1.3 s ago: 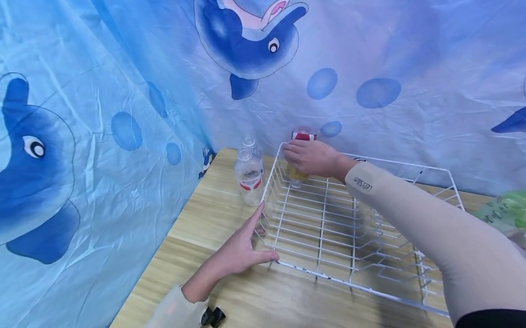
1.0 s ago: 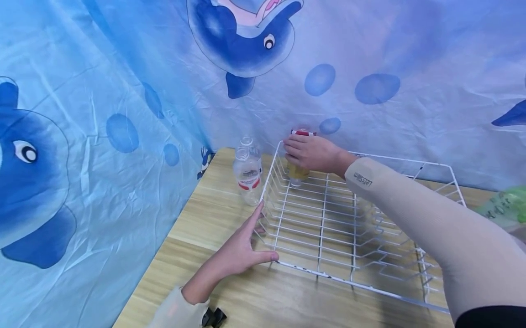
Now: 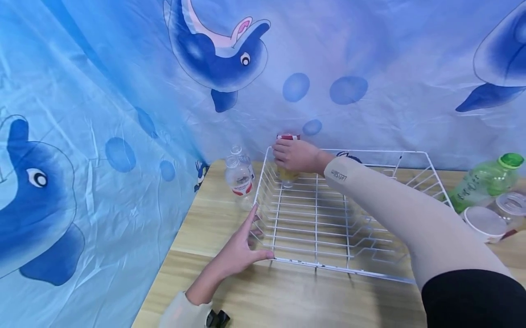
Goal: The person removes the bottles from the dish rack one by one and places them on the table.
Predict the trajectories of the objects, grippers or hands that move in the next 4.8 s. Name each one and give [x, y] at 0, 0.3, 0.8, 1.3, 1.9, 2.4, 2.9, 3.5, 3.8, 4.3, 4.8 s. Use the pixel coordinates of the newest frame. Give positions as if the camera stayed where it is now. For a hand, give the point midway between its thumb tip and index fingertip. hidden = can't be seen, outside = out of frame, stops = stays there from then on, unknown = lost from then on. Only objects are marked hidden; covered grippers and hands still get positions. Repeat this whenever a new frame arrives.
plastic bottle with yellow and red label: [288, 161] [289, 161] [289, 161] [298, 161] [307, 159] [318, 164] [322, 166] [324, 166] [327, 156] [337, 140] [344, 136]
left hand: [261, 228] [261, 227] [263, 226] [268, 227] [271, 175] [284, 168] [293, 168] [296, 158] [309, 155] [330, 151] [332, 145]
right hand: [281, 159] [280, 158] [282, 158] [289, 160] [302, 155] [321, 160] [323, 158] [325, 164] [331, 155] [337, 143] [344, 139]

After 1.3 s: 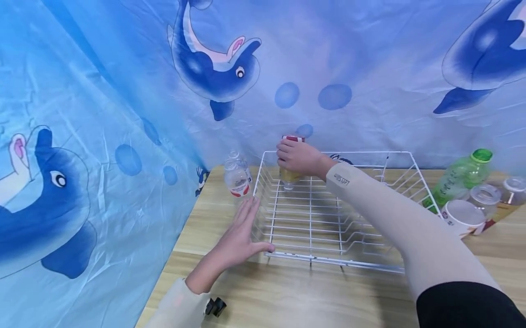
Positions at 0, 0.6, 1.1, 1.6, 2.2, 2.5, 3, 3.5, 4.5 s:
plastic bottle with yellow and red label: [291, 163] [298, 160] [307, 164] [310, 165] [312, 165] [314, 156] [323, 141] [329, 137] [335, 154]
left hand: [263, 223] [265, 175] [277, 169] [284, 168] [287, 159] [299, 156] [317, 151] [319, 146] [329, 163]
right hand: [283, 162] [294, 156] [310, 160] [311, 158] [313, 163] [317, 155] [322, 144] [328, 140] [335, 156]

